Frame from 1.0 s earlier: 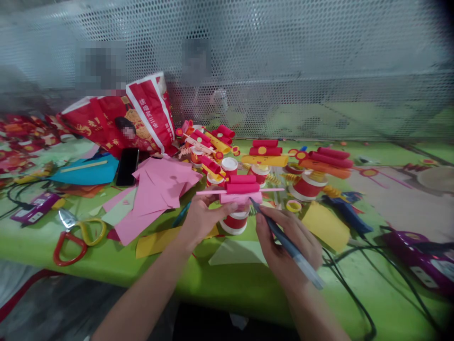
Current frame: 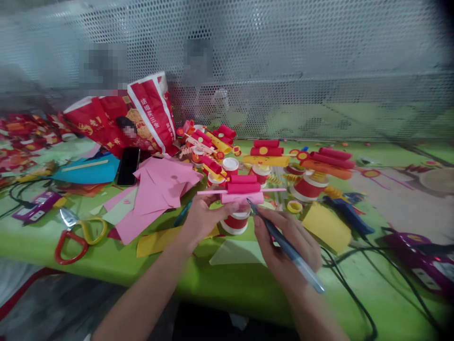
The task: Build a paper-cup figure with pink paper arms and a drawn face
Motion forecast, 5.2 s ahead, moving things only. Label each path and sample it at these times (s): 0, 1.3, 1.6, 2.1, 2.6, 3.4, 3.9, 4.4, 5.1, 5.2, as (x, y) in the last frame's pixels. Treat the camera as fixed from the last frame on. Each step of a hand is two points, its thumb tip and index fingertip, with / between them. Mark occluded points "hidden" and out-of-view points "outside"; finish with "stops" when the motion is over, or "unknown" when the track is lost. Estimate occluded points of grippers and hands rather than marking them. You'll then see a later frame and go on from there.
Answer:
blue-grey pen: (286, 245) (287, 242) (290, 244) (286, 242) (287, 241) (295, 244) (296, 244) (300, 246) (291, 246) (291, 244)
right hand: (257, 218)/(259, 211) (260, 215)/(260, 209) (260, 216)/(261, 210) (257, 215)/(259, 210) (259, 216)/(261, 210) (265, 216)/(267, 210) (266, 215)/(267, 210) (267, 215)/(269, 210) (261, 217)/(262, 212) (261, 217)/(261, 212)

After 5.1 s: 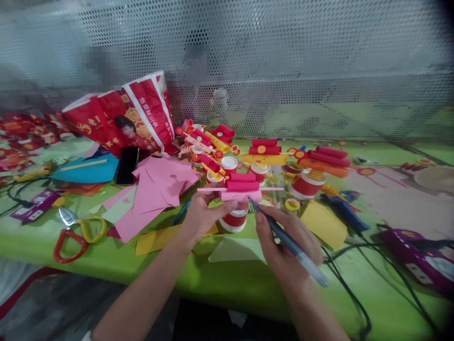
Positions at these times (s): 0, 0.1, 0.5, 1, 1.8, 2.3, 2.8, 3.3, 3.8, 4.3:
blue-grey pen: (288, 242) (287, 240) (290, 246) (282, 252) (279, 245) (275, 242) (275, 241) (274, 239) stops
right hand: (258, 214)/(259, 209) (258, 214)/(259, 208) (258, 217)/(260, 212) (253, 224)/(257, 217) (251, 218)/(254, 213) (248, 216)/(250, 212) (248, 215)/(251, 211) stops

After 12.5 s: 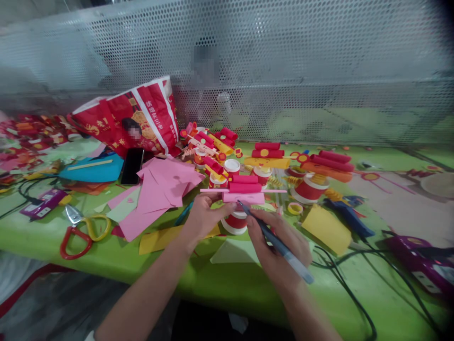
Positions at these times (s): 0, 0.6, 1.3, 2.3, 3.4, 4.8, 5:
blue-grey pen: (275, 242) (301, 252) (295, 246) (290, 243) stops
left hand: (242, 203)/(240, 195) (244, 209)/(240, 192) (249, 206)/(244, 196) (251, 208)/(247, 194) stops
right hand: (250, 217)/(251, 212) (268, 221)/(272, 216) (265, 219)/(268, 214) (262, 217)/(264, 212) stops

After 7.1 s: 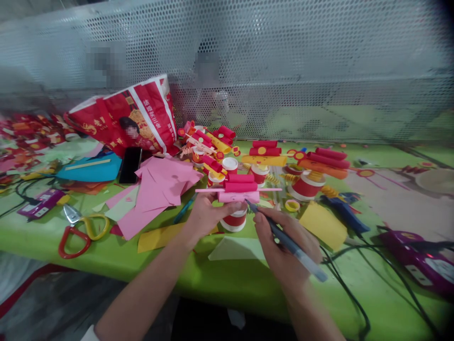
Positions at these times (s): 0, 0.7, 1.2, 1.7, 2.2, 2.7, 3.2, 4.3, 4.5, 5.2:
blue-grey pen: (286, 240) (294, 251) (293, 251) (279, 246) (275, 241) stops
left hand: (249, 206)/(244, 190) (244, 207)/(239, 191) (237, 208)/(232, 189) (235, 204)/(234, 192) stops
right hand: (256, 214)/(259, 209) (263, 220)/(266, 216) (260, 220)/(262, 217) (252, 220)/(254, 216) (250, 217)/(251, 212) stops

